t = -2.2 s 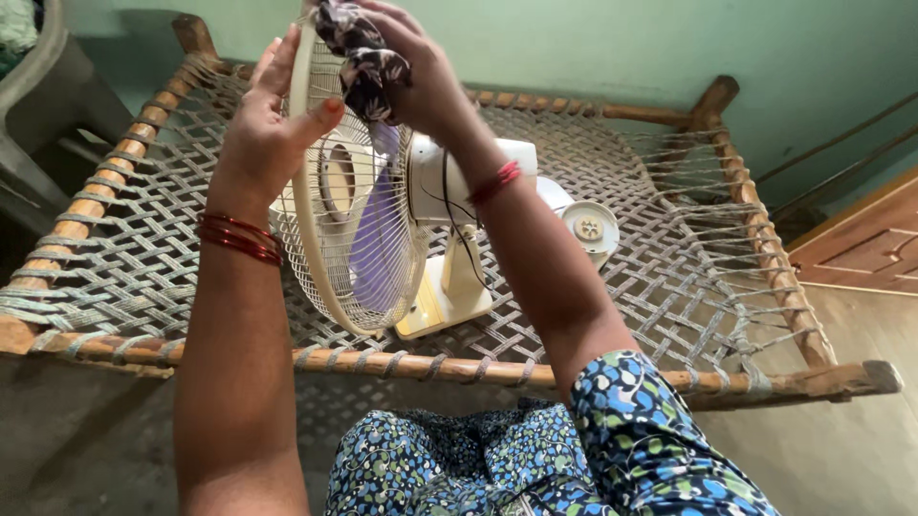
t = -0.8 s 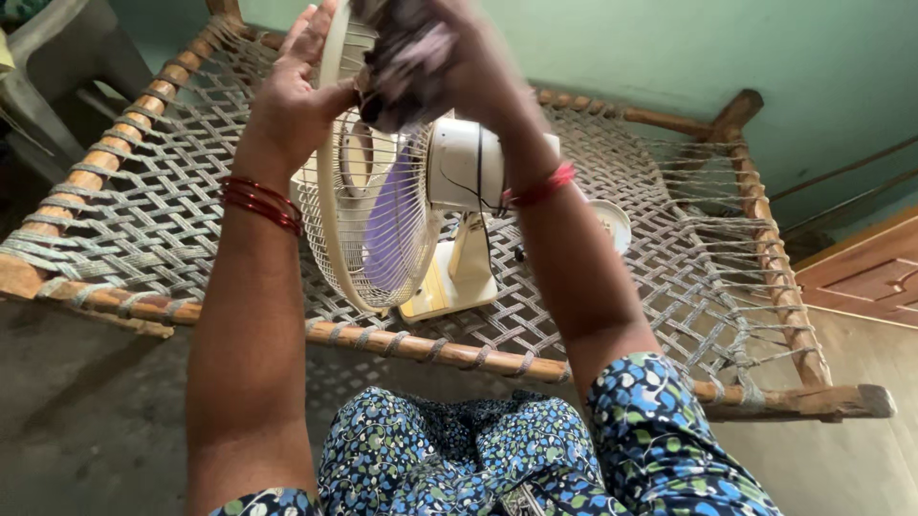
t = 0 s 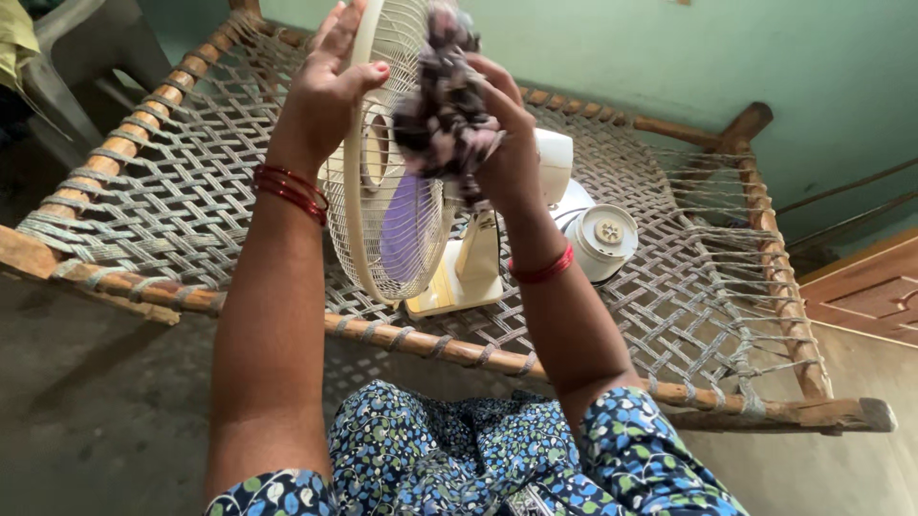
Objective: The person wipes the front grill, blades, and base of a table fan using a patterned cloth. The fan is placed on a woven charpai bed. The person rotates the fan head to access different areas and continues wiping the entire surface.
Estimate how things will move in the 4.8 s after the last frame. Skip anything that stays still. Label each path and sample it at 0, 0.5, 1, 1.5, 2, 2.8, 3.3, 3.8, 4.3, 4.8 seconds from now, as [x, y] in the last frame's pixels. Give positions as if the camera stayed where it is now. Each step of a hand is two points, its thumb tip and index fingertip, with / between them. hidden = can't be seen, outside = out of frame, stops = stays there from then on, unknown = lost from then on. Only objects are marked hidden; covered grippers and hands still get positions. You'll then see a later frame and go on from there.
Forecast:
dark patterned cloth: [445, 112] [418, 138] [453, 200] [432, 207] [417, 241] [400, 272] [418, 275] [429, 242] [402, 262] [390, 259]
white table fan with purple blades: [427, 178] [431, 167] [436, 160] [436, 159] [434, 161] [435, 167] stops
left hand: [373, 65]/outside [379, 68]/outside [375, 59]/outside [369, 66]/outside [387, 62]/outside [417, 114]/[304, 43] [408, 133]/[306, 48] [401, 132]/[301, 49] [405, 134]/[306, 49] [406, 135]/[311, 52]
right hand: [424, 148]/[434, 95] [410, 159]/[418, 129] [455, 202]/[456, 182] [420, 219]/[439, 187] [406, 277]/[420, 234] [393, 294]/[410, 249] [408, 290]/[405, 265] [417, 256]/[420, 238] [398, 275]/[392, 266] [386, 286]/[381, 265]

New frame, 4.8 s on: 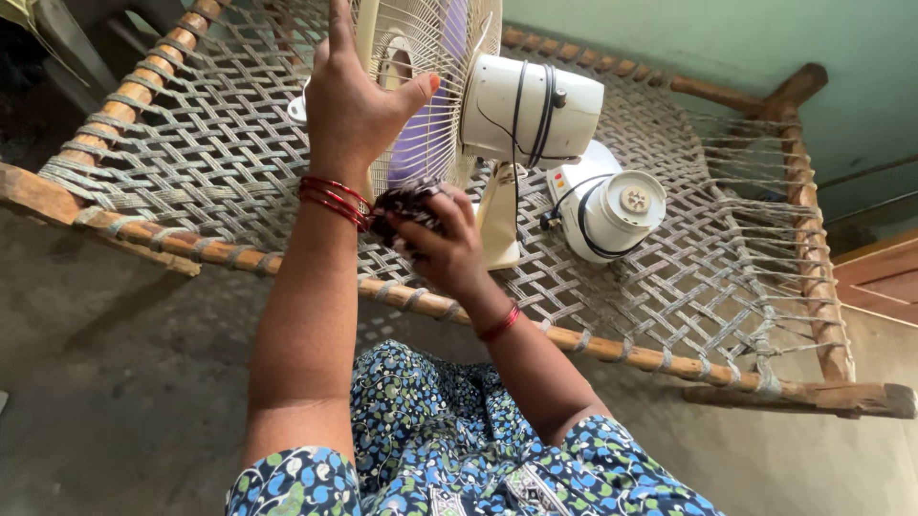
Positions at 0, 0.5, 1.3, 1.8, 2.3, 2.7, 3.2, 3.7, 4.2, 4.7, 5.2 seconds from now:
dark patterned cloth: [407, 215] [463, 180] [465, 185] [432, 252] [472, 185] [454, 233] [479, 181] [418, 260] [492, 166] [414, 245] [445, 92]
right hand: [403, 242]/[398, 220] [460, 196]/[461, 155] [471, 199]/[468, 172] [434, 272]/[443, 240] [474, 200]/[479, 171] [458, 233]/[454, 214] [476, 190]/[479, 173] [425, 250]/[420, 241] [488, 184]/[503, 151] [423, 261]/[427, 222] [432, 128]/[446, 78]

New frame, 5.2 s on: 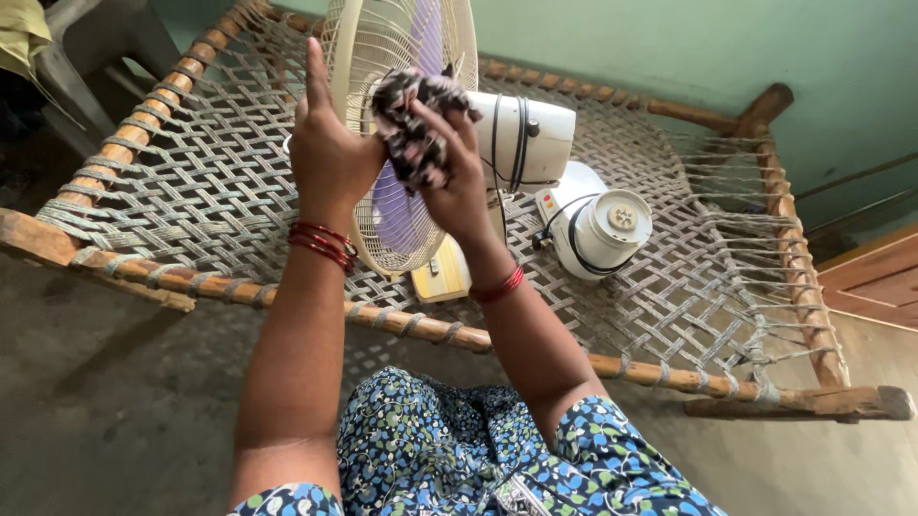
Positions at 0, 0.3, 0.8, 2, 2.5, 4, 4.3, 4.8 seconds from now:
dark patterned cloth: [419, 123] [403, 189] [444, 128] [395, 27] [435, 42] [456, 62] [445, 121] [502, 67]
left hand: [404, 108]/[304, 41] [368, 96]/[308, 44] [357, 85]/[309, 39] stops
right hand: [409, 157]/[419, 111] [390, 224]/[384, 198] [442, 125]/[448, 91] [398, 35]/outside [435, 91]/[445, 53] [462, 76]/[442, 82] [452, 129]/[433, 129] [485, 110]/[487, 77]

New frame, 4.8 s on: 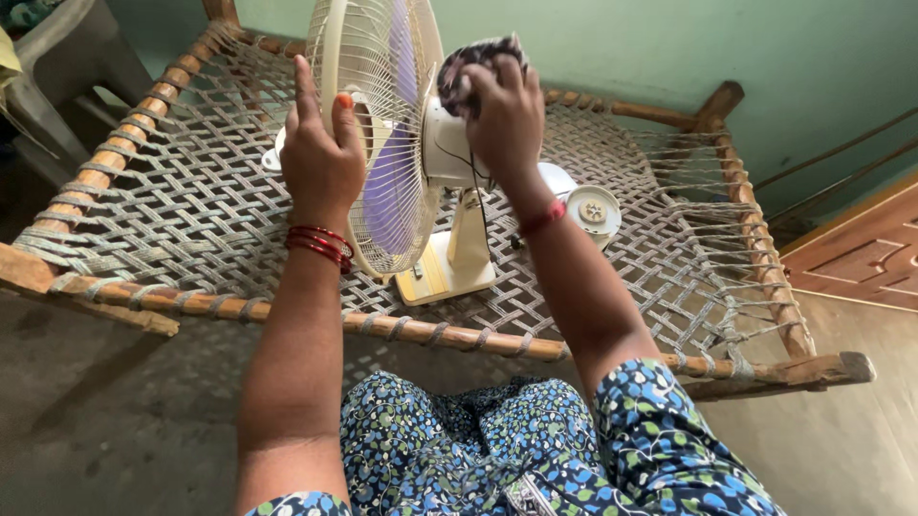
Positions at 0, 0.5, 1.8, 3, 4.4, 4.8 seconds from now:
dark patterned cloth: [476, 72] [444, 103] [442, 118] [448, 124] [467, 136] [533, 111]
left hand: [342, 97]/[293, 57] [344, 96]/[293, 56] [351, 93]/[299, 53] [360, 86]/[302, 47] [355, 95]/[302, 55] [351, 94]/[295, 56]
right hand: [463, 113]/[462, 82] [431, 141]/[431, 133] [426, 159]/[427, 137] [431, 163]/[430, 136] [457, 177]/[449, 154] [517, 130]/[529, 115]

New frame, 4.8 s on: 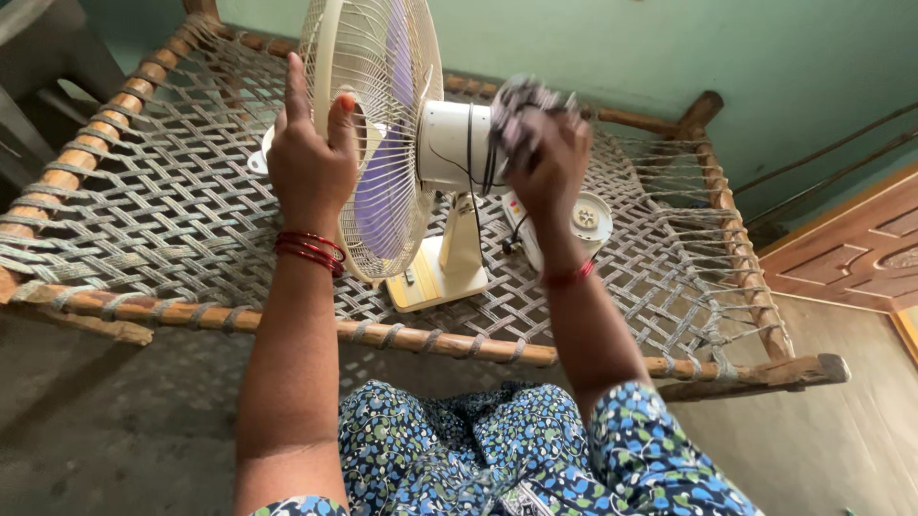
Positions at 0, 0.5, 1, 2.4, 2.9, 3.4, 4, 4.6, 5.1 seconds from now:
dark patterned cloth: [528, 118] [519, 143] [526, 181] [428, 226] [427, 284] [394, 242] [433, 200] [414, 218] [399, 237]
left hand: [348, 97]/[288, 56] [345, 96]/[285, 50] [362, 114]/[280, 52] [380, 135]/[279, 74] [388, 154]/[278, 77] [388, 147]/[266, 82] [391, 150]/[279, 82] stops
right hand: [512, 136]/[524, 122] [512, 181]/[510, 144] [522, 202]/[524, 180] [415, 245]/[431, 217] [433, 277]/[437, 254] [381, 260]/[394, 211] [433, 209]/[426, 183] [400, 236]/[394, 211] [392, 255]/[398, 234]

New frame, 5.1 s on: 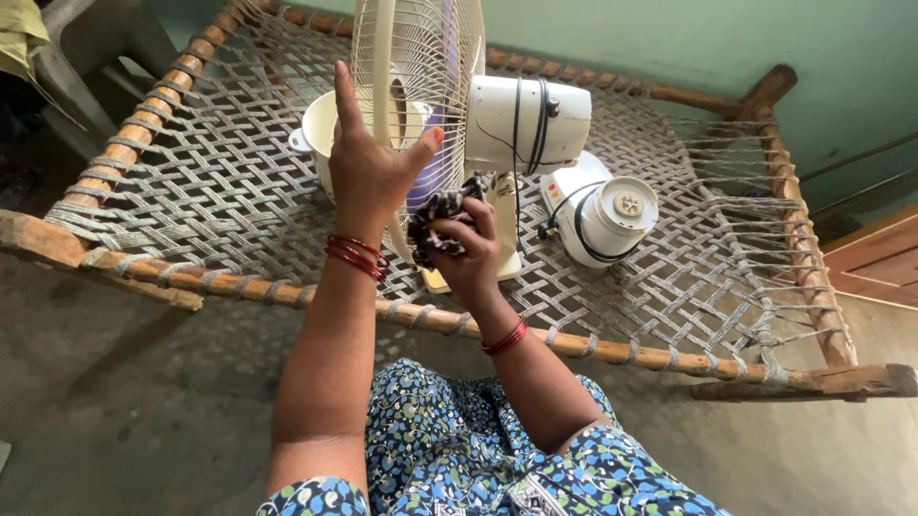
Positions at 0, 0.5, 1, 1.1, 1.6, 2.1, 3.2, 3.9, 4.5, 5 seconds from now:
dark patterned cloth: [440, 224] [454, 218] [448, 224] [438, 227] [446, 221] [443, 222] [460, 129] [482, 47] [472, 93] [487, 101]
left hand: [438, 133]/[331, 61] [435, 137]/[331, 67] [434, 135]/[330, 66] [432, 134]/[328, 63] [429, 134]/[326, 61] [430, 133]/[327, 60] [408, 121]/[333, 72] [405, 117]/[328, 64] [400, 117]/[329, 68] [396, 123]/[322, 70]
right hand: [433, 240]/[440, 220] [441, 226]/[458, 192] [441, 240]/[431, 214] [437, 239]/[426, 217] [434, 228]/[427, 217] [437, 232]/[426, 216] [444, 134]/[439, 116] [482, 77]/[478, 19] [477, 118]/[464, 79] [476, 88]/[486, 71]

